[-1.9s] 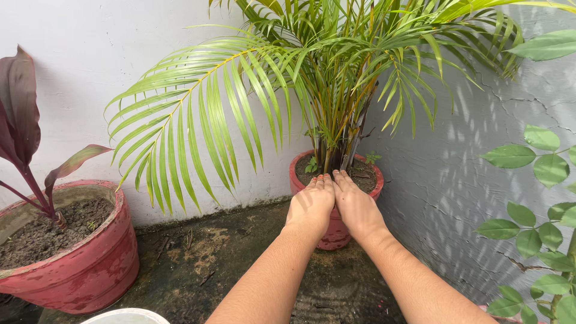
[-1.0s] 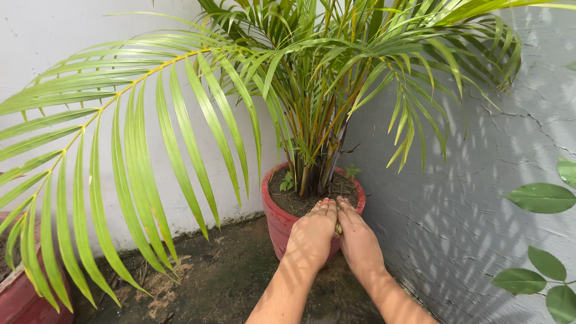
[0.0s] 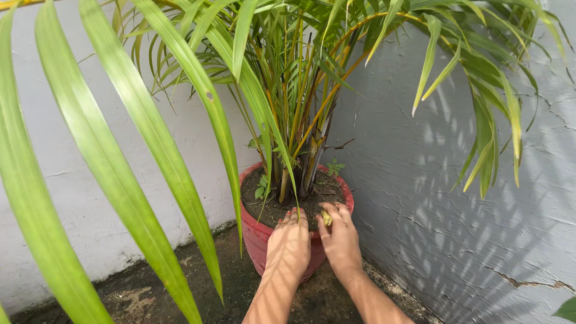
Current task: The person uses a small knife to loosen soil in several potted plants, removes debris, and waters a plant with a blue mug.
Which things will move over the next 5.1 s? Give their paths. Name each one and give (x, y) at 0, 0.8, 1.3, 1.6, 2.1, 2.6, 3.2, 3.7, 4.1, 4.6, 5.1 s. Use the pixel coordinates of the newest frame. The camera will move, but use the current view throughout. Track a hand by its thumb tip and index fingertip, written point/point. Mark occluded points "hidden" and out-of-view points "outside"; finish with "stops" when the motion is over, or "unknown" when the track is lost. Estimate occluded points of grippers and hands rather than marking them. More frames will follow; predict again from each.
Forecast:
small knife with yellow handle: (326, 218) (329, 209) (345, 210) (341, 211) (341, 203) (334, 207) (305, 202) stops
left hand: (305, 232)/(299, 211) (303, 243)/(295, 223) (299, 242)/(294, 224) (294, 245)/(293, 228) (290, 238)/(290, 226) (298, 241)/(297, 238) (294, 230)/(279, 206) (299, 231)/(276, 203) (303, 234)/(266, 206) (303, 233)/(266, 208) (304, 240)/(265, 218)
right hand: (320, 219)/(324, 204) (322, 205)/(324, 191) (337, 204)/(342, 195) (334, 204)/(340, 194) (333, 198)/(334, 190) (331, 202)/(335, 190) (321, 205)/(327, 190) (356, 201)/(367, 186) (320, 195)/(320, 186) (325, 207)/(323, 201) (328, 204)/(324, 200)

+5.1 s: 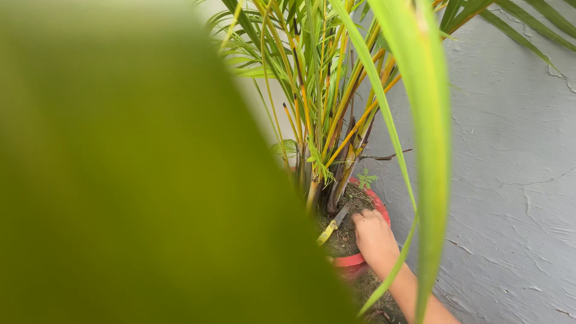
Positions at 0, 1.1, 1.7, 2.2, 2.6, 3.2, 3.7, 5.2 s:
left hand: (332, 262)/(293, 231) (318, 241)/(310, 216) (323, 243)/(317, 216) (326, 249)/(319, 218) (326, 250)/(318, 214) (329, 232)/(316, 208) (336, 233)/(313, 207) (331, 226)/(311, 207)
right hand: (362, 226)/(357, 221) (379, 227)/(376, 214) (354, 234)/(357, 231) (423, 218)/(417, 228) (345, 224)/(350, 213) (357, 234)/(356, 212) (375, 196)/(376, 195) (377, 203)/(374, 193)

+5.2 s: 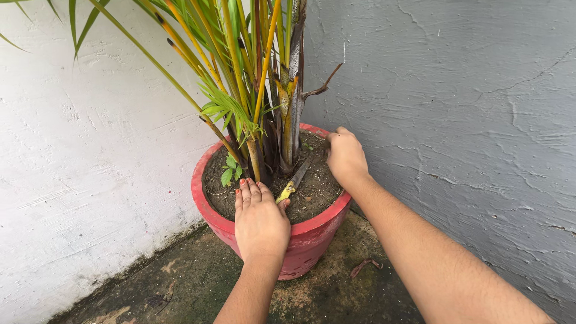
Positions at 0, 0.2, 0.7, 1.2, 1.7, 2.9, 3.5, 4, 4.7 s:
left hand: (284, 198)/(254, 183) (284, 197)/(255, 181) (283, 197)/(255, 182) (215, 193)/(219, 180) (225, 182)/(219, 176) (233, 208)/(236, 196) (254, 206)/(250, 193) (208, 191)/(207, 187) (215, 197)/(207, 181)
right hand: (332, 151)/(326, 139) (331, 151)/(331, 145) (333, 148)/(330, 138) (283, 184)/(288, 179) stops

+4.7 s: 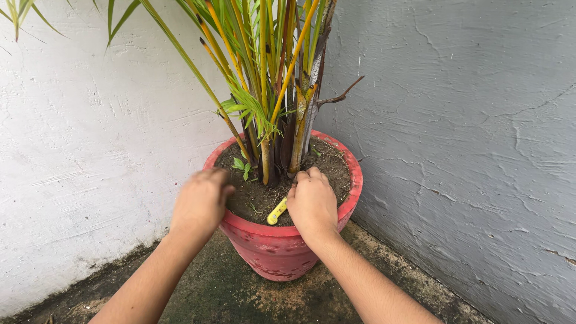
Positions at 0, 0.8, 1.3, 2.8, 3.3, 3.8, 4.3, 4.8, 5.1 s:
small knife with yellow handle: (281, 208) (281, 208) (281, 208) (295, 164) (311, 162) (319, 171) (312, 173) (307, 158) (313, 165)
left hand: (231, 190)/(225, 175) (185, 186)/(183, 175) (214, 194)/(216, 182) (252, 210)/(248, 198) (252, 209)/(247, 196) (267, 230)/(255, 218) (266, 237)/(251, 211) (268, 230)/(253, 210) (269, 231)/(256, 208)
right hand: (295, 188)/(300, 181) (297, 186)/(301, 181) (298, 186)/(302, 182) (285, 169)/(284, 169) (297, 168)/(296, 168) (302, 173)/(300, 179) (299, 170)/(302, 189) (291, 165)/(288, 178) (298, 165)/(293, 175)

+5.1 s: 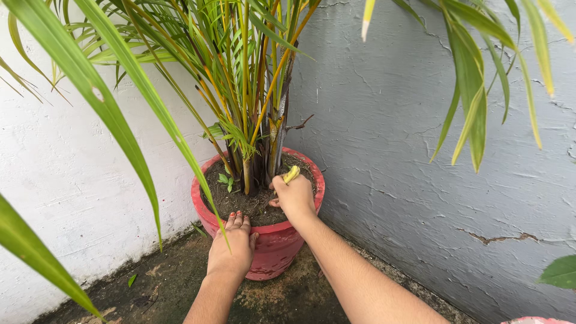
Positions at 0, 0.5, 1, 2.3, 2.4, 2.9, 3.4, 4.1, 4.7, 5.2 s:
small knife with yellow handle: (288, 177) (298, 177) (305, 169) (268, 184) (271, 181) (275, 180) (264, 184) (273, 182) (308, 164) (321, 159)
left hand: (255, 233)/(243, 215) (252, 234)/(243, 220) (253, 234)/(242, 220) (256, 236)/(245, 222) (255, 236)/(244, 222) (252, 237)/(243, 220) (246, 237)/(220, 215) (248, 237)/(221, 220) (269, 237)/(256, 218) (268, 235)/(257, 219)
right hand: (277, 178)/(273, 186) (288, 176)/(287, 185) (295, 172)/(292, 183) (260, 181)/(256, 186) (264, 179)/(258, 185) (263, 179)/(259, 186) (255, 181)/(249, 186) (268, 178)/(265, 183) (295, 169)/(294, 181) (309, 163)/(307, 176)

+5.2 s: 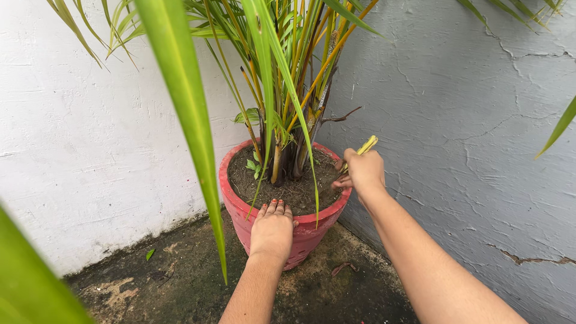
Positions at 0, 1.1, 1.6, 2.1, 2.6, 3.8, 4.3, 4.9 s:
small knife with yellow handle: (359, 152) (354, 156) (353, 154) (353, 154) (343, 151) (308, 165) (322, 162) (305, 164)
left hand: (294, 223)/(284, 206) (291, 224)/(286, 207) (289, 222)/(286, 209) (287, 220)/(284, 211) (292, 223)/(278, 205) (291, 221)/(263, 197) (293, 218)/(274, 197) (295, 201)/(282, 178)
right hand: (345, 155)/(341, 168) (342, 157)/(335, 163) (337, 156)/(332, 163) (335, 158)/(328, 167) (322, 156)/(317, 162) (294, 168)/(291, 173) (310, 164)/(306, 179) (299, 177)/(300, 180)

